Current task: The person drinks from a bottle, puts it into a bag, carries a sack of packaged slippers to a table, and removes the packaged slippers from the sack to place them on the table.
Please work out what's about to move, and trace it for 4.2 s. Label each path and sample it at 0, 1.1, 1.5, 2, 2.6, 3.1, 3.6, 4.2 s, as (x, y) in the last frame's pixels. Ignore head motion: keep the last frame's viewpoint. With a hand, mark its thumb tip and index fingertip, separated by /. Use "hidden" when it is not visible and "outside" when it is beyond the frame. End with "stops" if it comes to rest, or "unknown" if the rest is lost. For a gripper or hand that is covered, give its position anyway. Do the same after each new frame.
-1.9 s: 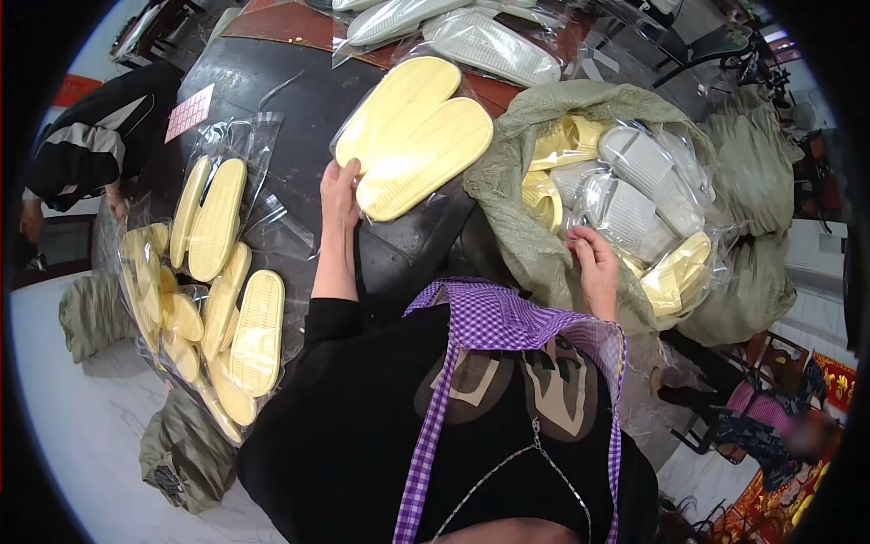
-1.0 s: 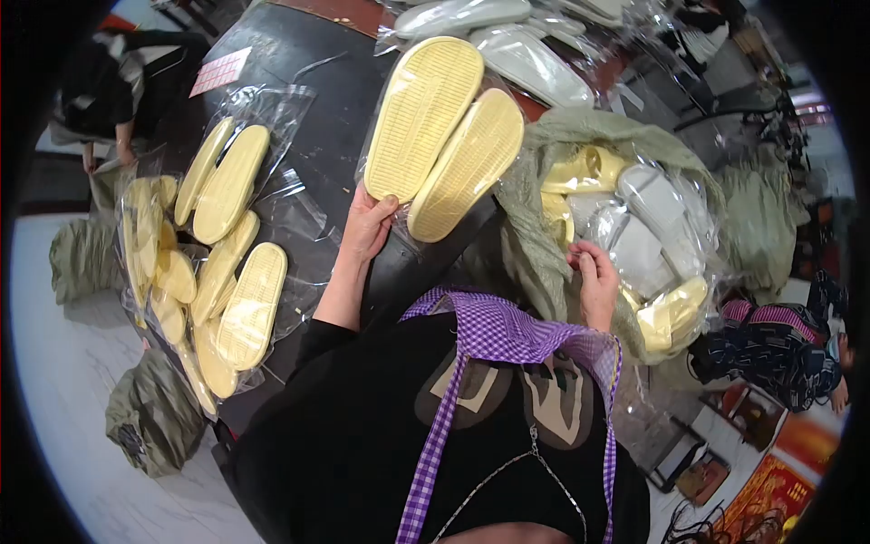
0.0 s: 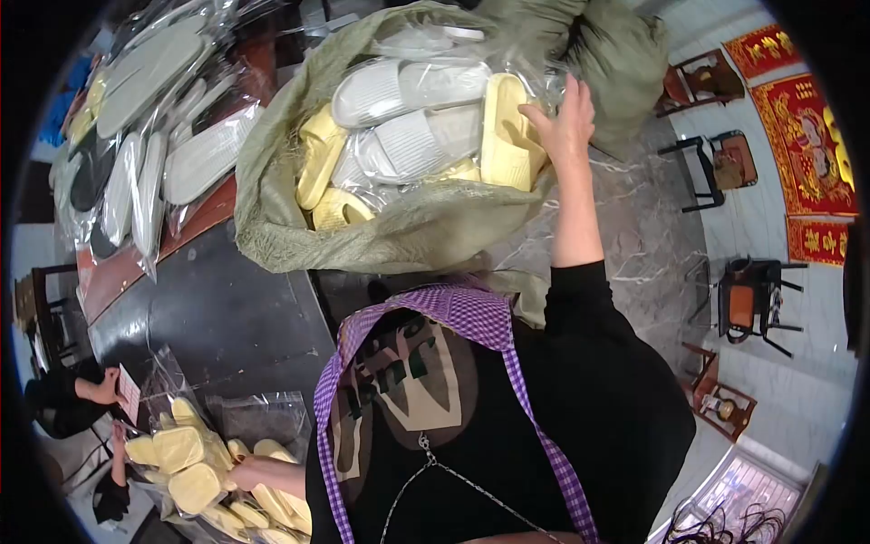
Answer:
bagged pair of yellow slippers: (188, 469) (179, 449) stops
bagged pair of yellow slippers: (503, 136) (404, 127) (339, 177) (293, 214) (259, 251) (218, 471) (238, 498) (238, 498)
left hand: (220, 457)/(217, 458) (300, 223)/(322, 194) (257, 262)/(256, 239) (208, 302)/(215, 283) (185, 346)/(190, 328) (224, 524)/(222, 516) (209, 532)/(213, 537) (230, 317)/(236, 298)
right hand: (522, 107)/(562, 78) (482, 26)/(472, 23) (394, 101)/(389, 100) (383, 126)/(372, 135) (374, 160)/(360, 159) (387, 173)/(376, 170) (497, 91)/(518, 75) (480, 48)/(475, 49)

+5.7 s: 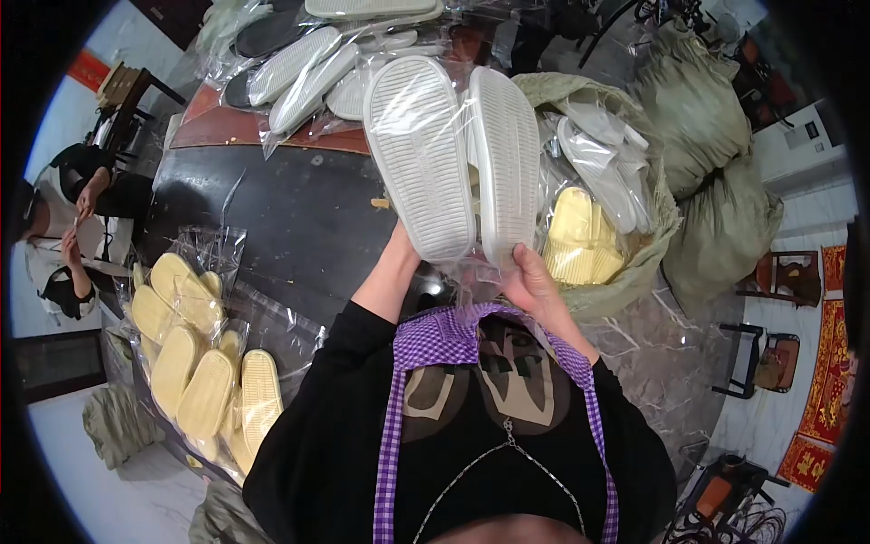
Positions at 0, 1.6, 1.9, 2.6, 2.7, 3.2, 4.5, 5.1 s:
bagged pair of light grey slippers: (453, 160) hidden hidden outside outside outside outside hidden
bagged pair of light grey slippers: (608, 129) (608, 129) (608, 129) (608, 129) (605, 122) (609, 97) (450, 147) outside

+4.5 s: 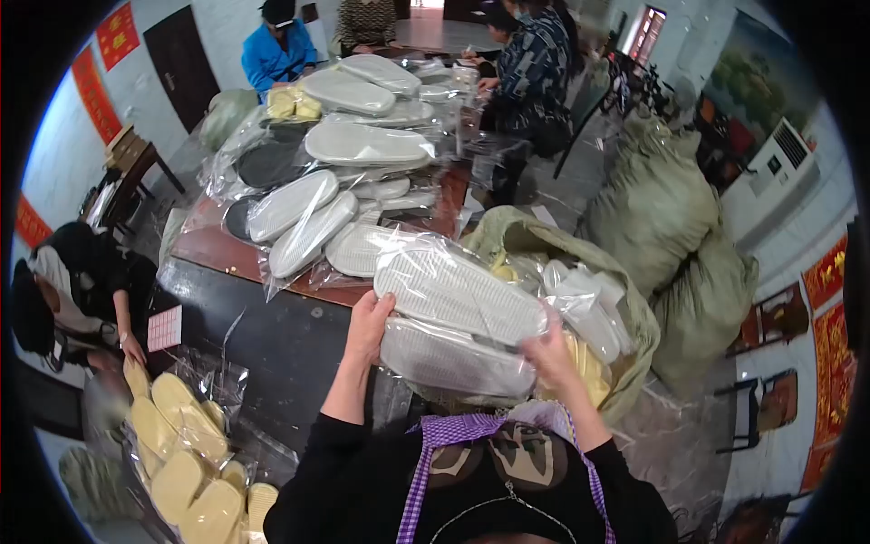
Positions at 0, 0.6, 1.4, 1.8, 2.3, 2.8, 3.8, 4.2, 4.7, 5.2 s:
bagged pair of light grey slippers: (455, 320) (336, 100) (314, 126) (328, 146) stops
bagged pair of light grey slippers: (587, 307) (587, 307) (587, 307) (587, 307) (590, 307) (608, 339) (520, 346) (518, 347) (507, 344) (503, 340)
left hand: (392, 294)/(400, 291) (300, 96)/(275, 77) (325, 155)/(330, 143) (344, 176)/(336, 155) (424, 304)/(426, 288) (481, 334)/(487, 326) (463, 324)/(467, 310) (460, 322)/(464, 309) (458, 323)/(467, 314) (446, 326)/(457, 321)
right hand: (524, 335)/(538, 303) (406, 82)/(413, 79) (614, 330)/(614, 323) (597, 352)/(628, 330) (599, 358)/(607, 350) (660, 303)/(654, 301) (593, 359)/(586, 357) (569, 381)/(584, 355) (541, 407)/(577, 365) (577, 369)/(576, 375)

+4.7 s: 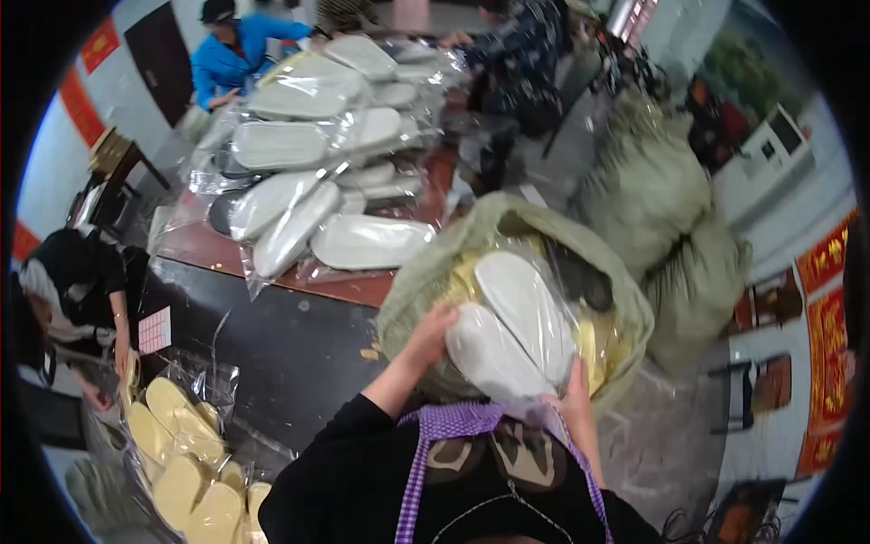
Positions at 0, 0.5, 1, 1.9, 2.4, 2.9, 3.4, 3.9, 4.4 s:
bagged pair of light grey slippers: (510, 333) (506, 330) (406, 78) (322, 103) (384, 116) stops
bagged pair of yellow slippers: (475, 288) (475, 288) (475, 288) (475, 288) (475, 288) (476, 283) (498, 283) (478, 287) (480, 287)
left hand: (458, 312)/(465, 303) (445, 317)/(457, 311) (291, 82)/(283, 72) (307, 100)/(315, 85) (462, 286)/(454, 282) (461, 324)/(453, 309) (457, 317)/(466, 300) (450, 335)/(458, 312) (440, 339)/(441, 317)
right hand: (544, 396)/(580, 352) (581, 356)/(580, 363) (526, 63)/(509, 55) (563, 192)/(554, 185) (566, 331)/(584, 308) (503, 335)/(513, 301) (532, 331)/(536, 316) (503, 319)/(493, 309) (529, 324)/(526, 304)

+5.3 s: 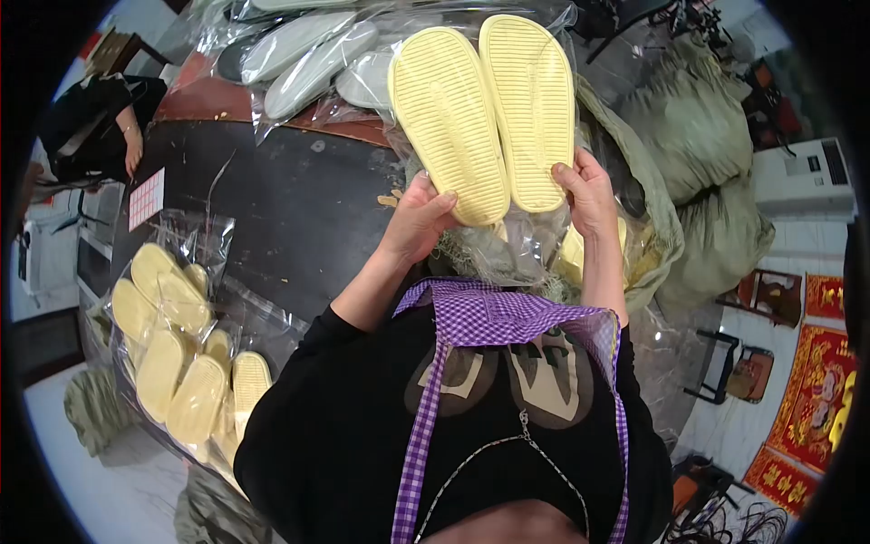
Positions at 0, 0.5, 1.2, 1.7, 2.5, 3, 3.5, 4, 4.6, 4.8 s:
bagged pair of yellow slippers: (483, 120) (276, 168) (222, 264) (227, 254) stops
bagged pair of yellow slippers: (613, 247) (613, 247) (613, 247) (612, 245) (604, 252) (621, 238) (665, 228) (607, 222) (562, 185) (532, 172)
left hand: (455, 193)/(456, 164) (305, 239)/(303, 212) (295, 250)/(294, 238) (327, 210)/(335, 205) (551, 224)/(548, 221) (578, 187)/(580, 194) (577, 187)/(586, 194) (550, 158)/(551, 166) (487, 151)/(490, 152) (448, 145)/(453, 149)
right hand: (556, 166)/(554, 143) (385, 156)/(381, 97) (629, 241)/(650, 227) (615, 193)/(617, 194) (605, 217)/(609, 217) (662, 239)/(667, 235) (685, 228)/(681, 209) (635, 199)/(627, 182) (605, 177)/(592, 163) (588, 183)/(572, 171)

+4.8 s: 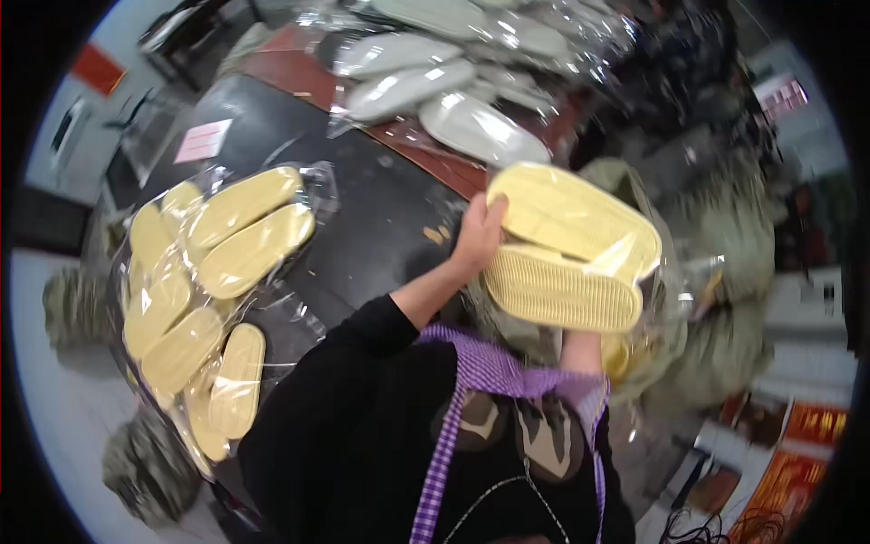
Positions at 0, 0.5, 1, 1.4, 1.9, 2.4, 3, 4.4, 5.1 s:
bagged pair of yellow slippers: (571, 249) (470, 178) (264, 55) (283, 72) stops
bagged pair of yellow slippers: (536, 281) (536, 281) (536, 281) (536, 281) (547, 287) (523, 305) (544, 304) (557, 229) (568, 132)
left hand: (501, 201)/(503, 206) (388, 180)/(411, 169) (267, 88)/(268, 88) (391, 126)/(393, 117) (513, 325)/(534, 305) (471, 312)/(475, 310) (518, 280)/(509, 281) (519, 197)/(555, 201) (483, 93)/(508, 96)
right hand: (614, 272)/(602, 257) (526, 168)/(511, 156) (633, 290)/(633, 282) (522, 321)/(545, 302) (550, 306)/(552, 300) (525, 333)/(531, 328) (554, 311)/(553, 308) (565, 344)/(575, 326) (595, 230)/(586, 215)

